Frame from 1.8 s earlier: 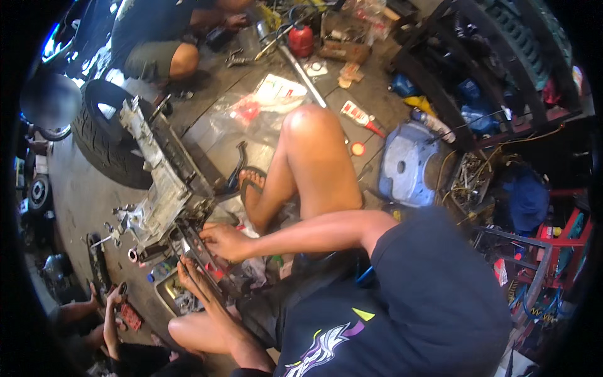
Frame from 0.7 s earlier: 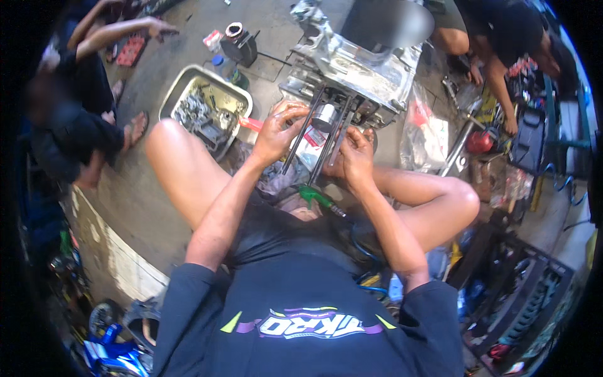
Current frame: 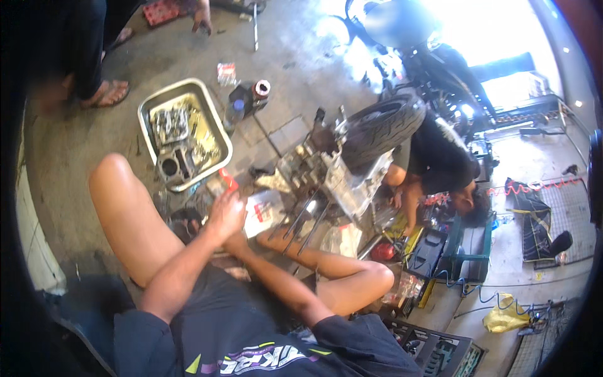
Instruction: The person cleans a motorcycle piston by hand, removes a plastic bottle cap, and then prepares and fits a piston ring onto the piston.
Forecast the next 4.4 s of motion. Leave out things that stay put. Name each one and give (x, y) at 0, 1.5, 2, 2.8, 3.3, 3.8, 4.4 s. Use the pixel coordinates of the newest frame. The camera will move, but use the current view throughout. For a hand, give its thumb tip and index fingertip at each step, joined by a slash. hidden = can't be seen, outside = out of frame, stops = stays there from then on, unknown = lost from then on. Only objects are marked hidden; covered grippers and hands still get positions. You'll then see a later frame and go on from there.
grey rag: hidden (218, 218) (230, 209) (231, 208) (235, 215) (211, 206) (210, 211)
left hand: (245, 212)/(242, 205) (227, 224)/(218, 207) (223, 200)/(220, 207) (227, 209)/(223, 210) (235, 220)/(225, 205) (207, 201)/(204, 209) (215, 211)/(210, 209)
right hand: (218, 231)/(217, 219) (227, 208)/(220, 208) (238, 226)/(236, 216) (234, 214)/(232, 213) (246, 219)/(243, 220) (221, 216)/(219, 218) (220, 219)/(221, 224)

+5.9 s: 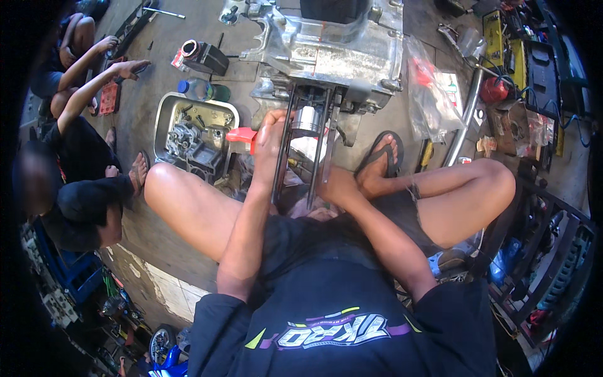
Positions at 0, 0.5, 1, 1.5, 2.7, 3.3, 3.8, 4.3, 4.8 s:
silver piston: (305, 122) (308, 119) (301, 124) (297, 132) (314, 117) (317, 109) (319, 119) stops
yellow and black screwdriver: hidden hidden hidden hidden hidden hidden (366, 237) (178, 11) (220, 38)
left hand: (288, 114)/(292, 114) (304, 138)/(292, 124) (292, 141)/(279, 129) (291, 149)/(273, 140) (317, 130)/(309, 113) (322, 127)/(310, 105) (331, 134)/(312, 101) (322, 136)/(309, 110) (310, 127)/(307, 108)
right hand: (316, 181)/(320, 178) (324, 146)/(329, 126) (307, 148)/(320, 123) (309, 154)/(312, 133) (344, 151)/(345, 142) (304, 174)/(309, 159) (405, 231)/(410, 228) (225, 53)/(235, 33) (270, 88)/(266, 85)

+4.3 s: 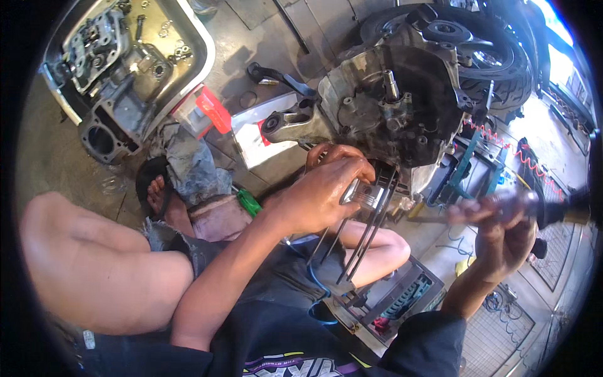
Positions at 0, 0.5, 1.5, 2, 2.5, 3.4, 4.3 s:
silver piston: (365, 195) (371, 197) (373, 200) (372, 203) (365, 195) (330, 160) (338, 163)
yellow and black screwdriver: (537, 212) (479, 141) (466, 136) (441, 123) hidden hidden hidden
left hand: (359, 207)/(367, 179) (371, 206)/(372, 180) (368, 219)/(366, 185) (368, 214)/(369, 185) (350, 207)/(363, 179) (321, 183)/(329, 149) (328, 182)/(338, 151)
right hand: (490, 222)/(498, 220) (404, 174)/(404, 168) (390, 178)/(395, 165) (382, 188)/(381, 160) (400, 230)/(401, 226) (341, 196)/(347, 179) (349, 174)/(346, 169)

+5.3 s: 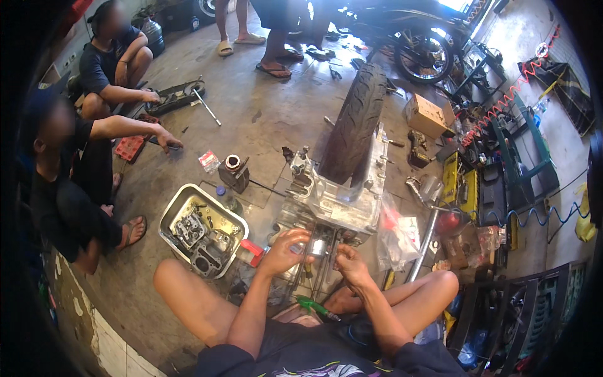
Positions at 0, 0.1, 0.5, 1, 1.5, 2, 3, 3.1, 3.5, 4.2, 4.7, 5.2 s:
silver piston: (317, 248) (316, 248) (313, 252) (309, 277) (298, 298) (231, 298) (135, 278) (135, 278) (136, 281) (135, 283) (132, 280) (129, 270)
steel piston pin: hidden hidden hidden (332, 268) (338, 271) (343, 274) (235, 248) (235, 241) (239, 230) hidden hidden hidden
left hand: (313, 260)/(309, 243) (313, 262)/(309, 244) (311, 265)/(306, 249) (309, 290)/(305, 273) (297, 308)/(291, 294) (231, 304)/(215, 285) (143, 289)/(122, 269) (143, 289)/(121, 270) (144, 293)/(121, 273) (141, 294)/(123, 272) (135, 293)/(117, 271) (137, 284)/(126, 265)
right hand: (335, 256)/(332, 249) (333, 257)/(329, 248) (330, 258)/(320, 246) (330, 263)/(320, 248) (331, 268)/(320, 247) (348, 277)/(342, 266) (239, 251)/(240, 243) (236, 247)/(239, 238) (239, 233)/(242, 225) (238, 225)/(240, 224) (236, 225)/(238, 224) (249, 288)/(249, 282)

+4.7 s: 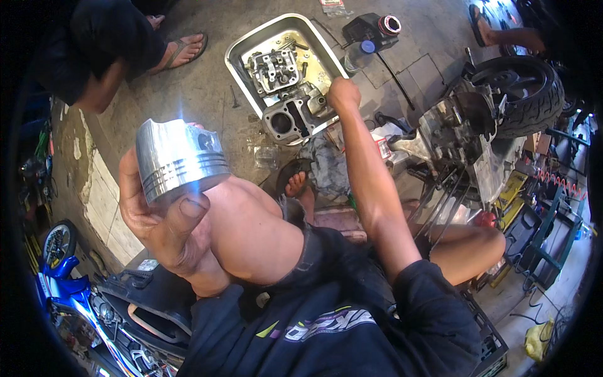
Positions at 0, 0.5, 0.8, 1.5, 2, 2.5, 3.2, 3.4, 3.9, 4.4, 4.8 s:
silver piston: (182, 162) (195, 153) (265, 190) (238, 200) (136, 200) (131, 212) (296, 190) (291, 188) (286, 179) (290, 175) (320, 174)
grey rag: (328, 168) (329, 156) (321, 153) (317, 164) (296, 182) (339, 174) hidden hidden hidden hidden hidden
left hand: (191, 204)/(146, 133) (206, 188)/(174, 121) (251, 213)/(187, 121) (203, 229)/(169, 174) (129, 221)/(116, 187) (132, 237)/(108, 202) (284, 170)/(261, 140) (274, 160)/(256, 138) (253, 152)/(251, 144) (285, 182)/(260, 149) (303, 170)/(287, 132)
right hand: (336, 90)/(337, 89) (318, 173)/(321, 165) (326, 180)/(327, 176) (313, 190)/(321, 182) (301, 196)/(301, 182) (355, 172)/(362, 159) (305, 190)/(336, 139) (304, 188)/(341, 129) (299, 190)/(333, 127) (291, 183)/(319, 122) (306, 173)/(354, 130)

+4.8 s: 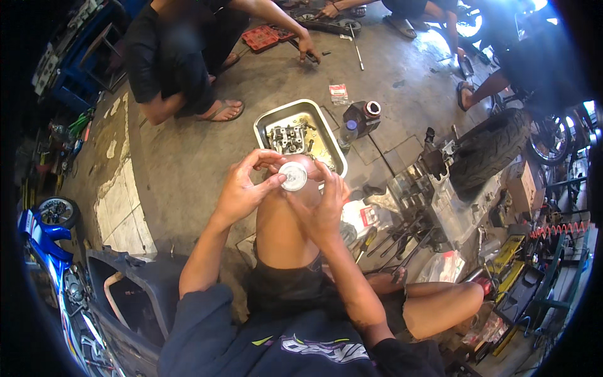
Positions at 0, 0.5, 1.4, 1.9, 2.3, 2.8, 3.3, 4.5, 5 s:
grey rag: hidden hidden hidden (360, 262) (359, 267) (338, 270) (338, 242) hidden hidden
clear plastic clamshell case: (268, 202) (268, 202) (268, 202) (268, 202) (268, 202) (268, 202) (260, 194) (438, 251) (440, 250)
left hand: (286, 180)/(281, 158) (274, 171)/(272, 155) (352, 250)/(351, 240) (355, 264)/(353, 259) (349, 275)/(352, 270) (256, 205)/(247, 189) (261, 201)/(246, 186) (407, 277)/(416, 253) (423, 273)/(467, 228)
right hand: (290, 192)/(319, 161) (288, 198)/(316, 161) (340, 246)/(341, 240) (359, 267)/(360, 263) (360, 274)/(369, 278) (351, 287)/(358, 271) (325, 312)/(325, 297) (419, 257)/(477, 226) (415, 259)/(469, 230)

